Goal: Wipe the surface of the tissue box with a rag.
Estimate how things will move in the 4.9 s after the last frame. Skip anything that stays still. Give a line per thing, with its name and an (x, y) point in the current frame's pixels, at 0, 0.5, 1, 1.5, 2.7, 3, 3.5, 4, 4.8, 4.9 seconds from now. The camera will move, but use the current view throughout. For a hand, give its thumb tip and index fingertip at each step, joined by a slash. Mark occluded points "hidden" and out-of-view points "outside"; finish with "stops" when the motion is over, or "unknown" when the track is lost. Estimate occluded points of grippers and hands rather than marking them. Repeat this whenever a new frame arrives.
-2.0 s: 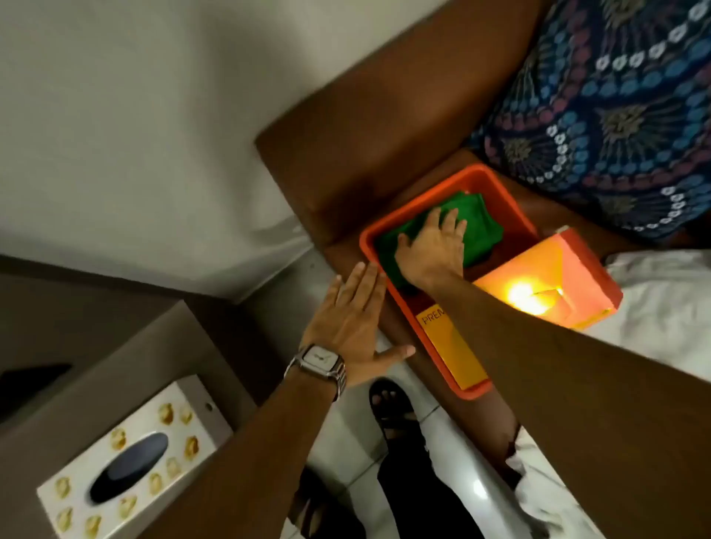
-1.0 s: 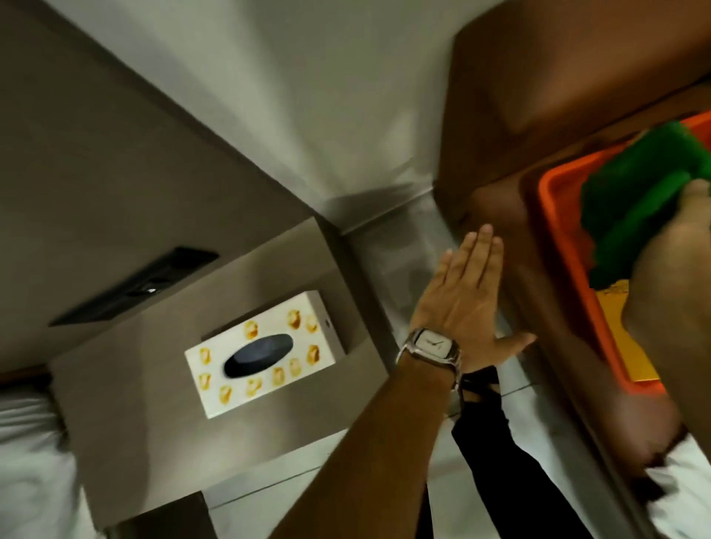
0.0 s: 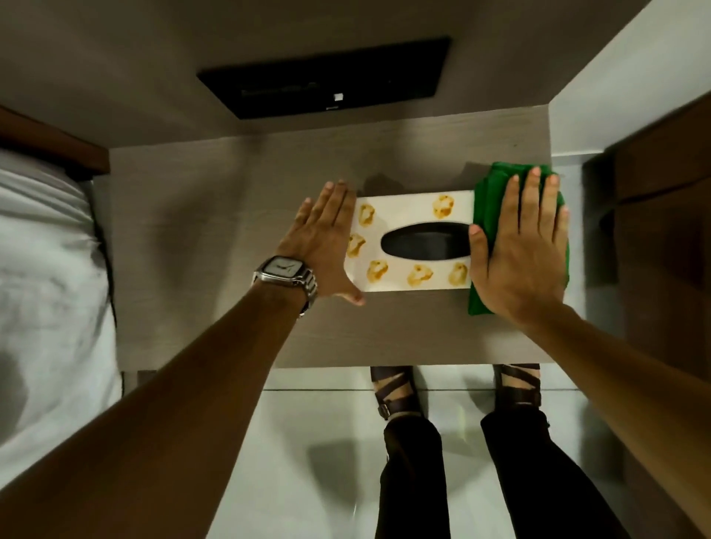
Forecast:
green rag: (517, 236) (462, 227) (461, 231) (502, 229) (499, 224) (427, 221) (424, 222) (409, 235) (381, 252) (370, 237)
left hand: (369, 299)/(348, 183) (372, 296)/(350, 188) (372, 298)/(352, 188) (368, 301)/(350, 191) (367, 300)/(349, 191) (376, 298)/(348, 182) (480, 214)/(434, 170) (432, 255)/(422, 209) (404, 280)/(389, 233) (384, 239)/(355, 198)
right hand: (479, 223)/(521, 181) (417, 245)/(434, 196) (428, 255)/(442, 206) (469, 239)/(484, 189) (469, 249)/(486, 198) (385, 222)/(403, 174) (505, 188)/(523, 154) (503, 187)/(521, 152) stops

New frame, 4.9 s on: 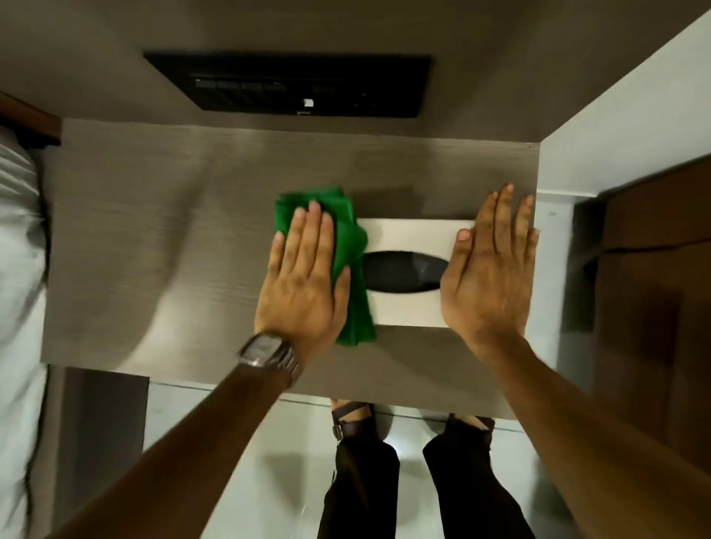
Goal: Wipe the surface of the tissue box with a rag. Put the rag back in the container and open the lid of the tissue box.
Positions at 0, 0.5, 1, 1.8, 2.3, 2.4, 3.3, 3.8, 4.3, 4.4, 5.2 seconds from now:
green rag: (327, 261) (359, 248) (366, 277) (349, 277) (335, 244) (382, 239) (394, 269) (413, 258) (388, 248) (399, 256) (707, 343)
white tissue box lid: (398, 272) (409, 271) (404, 274) (400, 273) (399, 272) (402, 271) (417, 268) (402, 272) (410, 273) (400, 272) (398, 274)
left hand: (341, 266)/(317, 217) (388, 239)/(361, 191) (382, 311)/(377, 254) (362, 321)/(360, 265) (346, 245)/(322, 197) (401, 234)/(378, 186) (333, 251)/(313, 210) (329, 251)/(314, 209) (332, 253)/(313, 210) (338, 252)/(312, 208) (419, 278)/(370, 210)
right hand: (470, 229)/(503, 193) (470, 230)/(501, 193) (472, 230)/(504, 193) (472, 229)/(503, 192) (468, 227)/(500, 192) (471, 230)/(501, 194) (355, 297)/(375, 250) (379, 274)/(406, 227) (349, 248)/(378, 198) (382, 222)/(417, 173) outside

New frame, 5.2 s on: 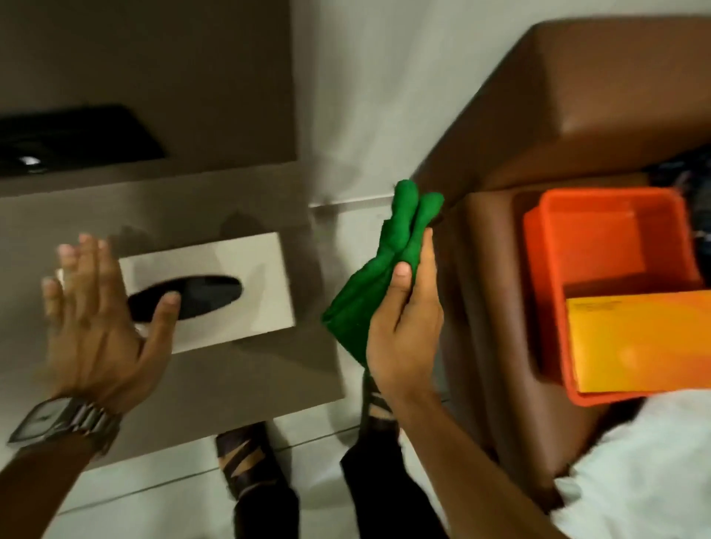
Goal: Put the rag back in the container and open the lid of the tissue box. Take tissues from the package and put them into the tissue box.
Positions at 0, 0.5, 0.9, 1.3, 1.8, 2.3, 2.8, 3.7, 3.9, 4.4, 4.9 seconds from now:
green rag: (380, 278) (624, 245) (567, 244) (621, 249) hidden hidden hidden hidden (596, 237) stops
white tissue box lid: (183, 298) (183, 298) (183, 298) (183, 298) (201, 298) (233, 291) (241, 254) (258, 345) (250, 345) (188, 348) (188, 348)
orange tissue package: (647, 341) (647, 341) (647, 341) (647, 341) (647, 341) (647, 341) (647, 341) (647, 341) (647, 341) (647, 341) (632, 344)
left hand: (171, 295)/(109, 246) (591, 329)/(546, 254) (580, 339)/(553, 259) (519, 314)/(490, 236) (126, 306)/(52, 293) (128, 295)/(100, 319) (127, 255)/(85, 277) (150, 367)/(124, 382) (147, 366)/(88, 380) (407, 316)/(368, 289) outside
right hand: (406, 264)/(430, 227) (705, 227)/outside (599, 229)/(619, 235) (580, 210)/(616, 205) (232, 271)/(271, 257) (238, 275)/(287, 276) (238, 238)/(286, 239) (248, 341)/(297, 329) (252, 336)/(300, 324) (443, 285)/(450, 273) outside

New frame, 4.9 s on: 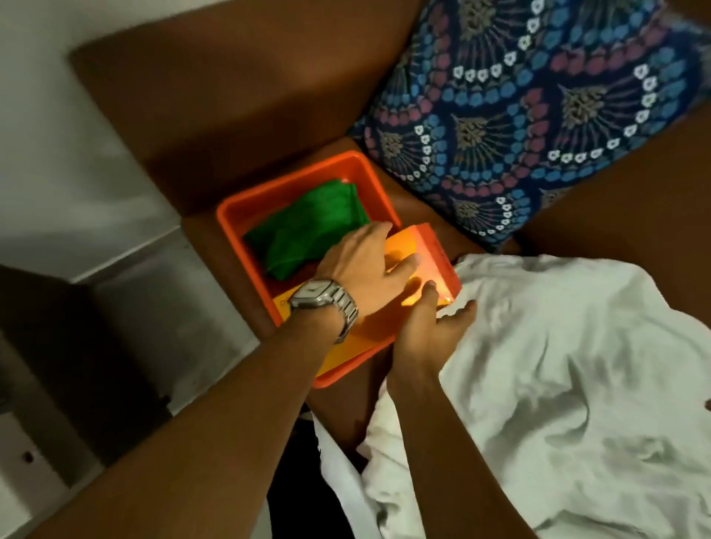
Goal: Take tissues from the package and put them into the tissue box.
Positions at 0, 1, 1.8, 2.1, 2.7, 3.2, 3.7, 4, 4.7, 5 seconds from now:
orange tissue package: (372, 302) (363, 288) (361, 304) (368, 306) (364, 311) (347, 310) (303, 336) (384, 278) (384, 278) hidden
stack of white tissues: hidden hidden (437, 289) (437, 289) (438, 272) (569, 214) (668, 223) (389, 321) outside outside
left hand: (419, 256)/(390, 222) (408, 265)/(424, 217) (431, 313)/(436, 216) (426, 311)/(438, 218) (438, 318)/(456, 226) (437, 268)/(452, 213) (393, 238)/(405, 216) (363, 154)/(367, 178) outside outside
right hand: (432, 285)/(471, 297) (451, 285)/(458, 248) (457, 315)/(449, 298) (467, 313)/(473, 276) (432, 293)/(422, 296) (520, 239)/(539, 235) (563, 272)/(582, 252) (383, 333)/(420, 335) outside outside

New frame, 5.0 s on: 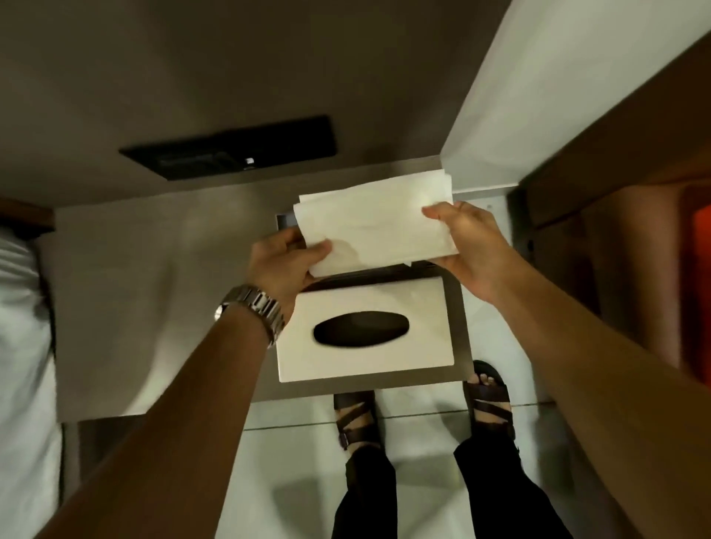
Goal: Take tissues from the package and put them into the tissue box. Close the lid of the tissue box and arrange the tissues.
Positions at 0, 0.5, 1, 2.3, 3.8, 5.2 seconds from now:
white tissue box lid: (362, 329) (362, 329) (362, 329) (359, 228) (364, 281) (374, 278)
stack of white tissues: (375, 223) (354, 236) (350, 236) (346, 225) (354, 280) (333, 292)
left hand: (329, 248)/(325, 231) (318, 249)/(305, 247) (291, 236)/(273, 246) (270, 225)/(271, 237) (275, 291)/(290, 292) (360, 335)/(299, 250)
right hand: (420, 209)/(429, 205) (393, 225)/(413, 226) (411, 218)/(425, 238) (442, 201)/(425, 213) (438, 266)/(435, 265) (349, 289)/(358, 281)

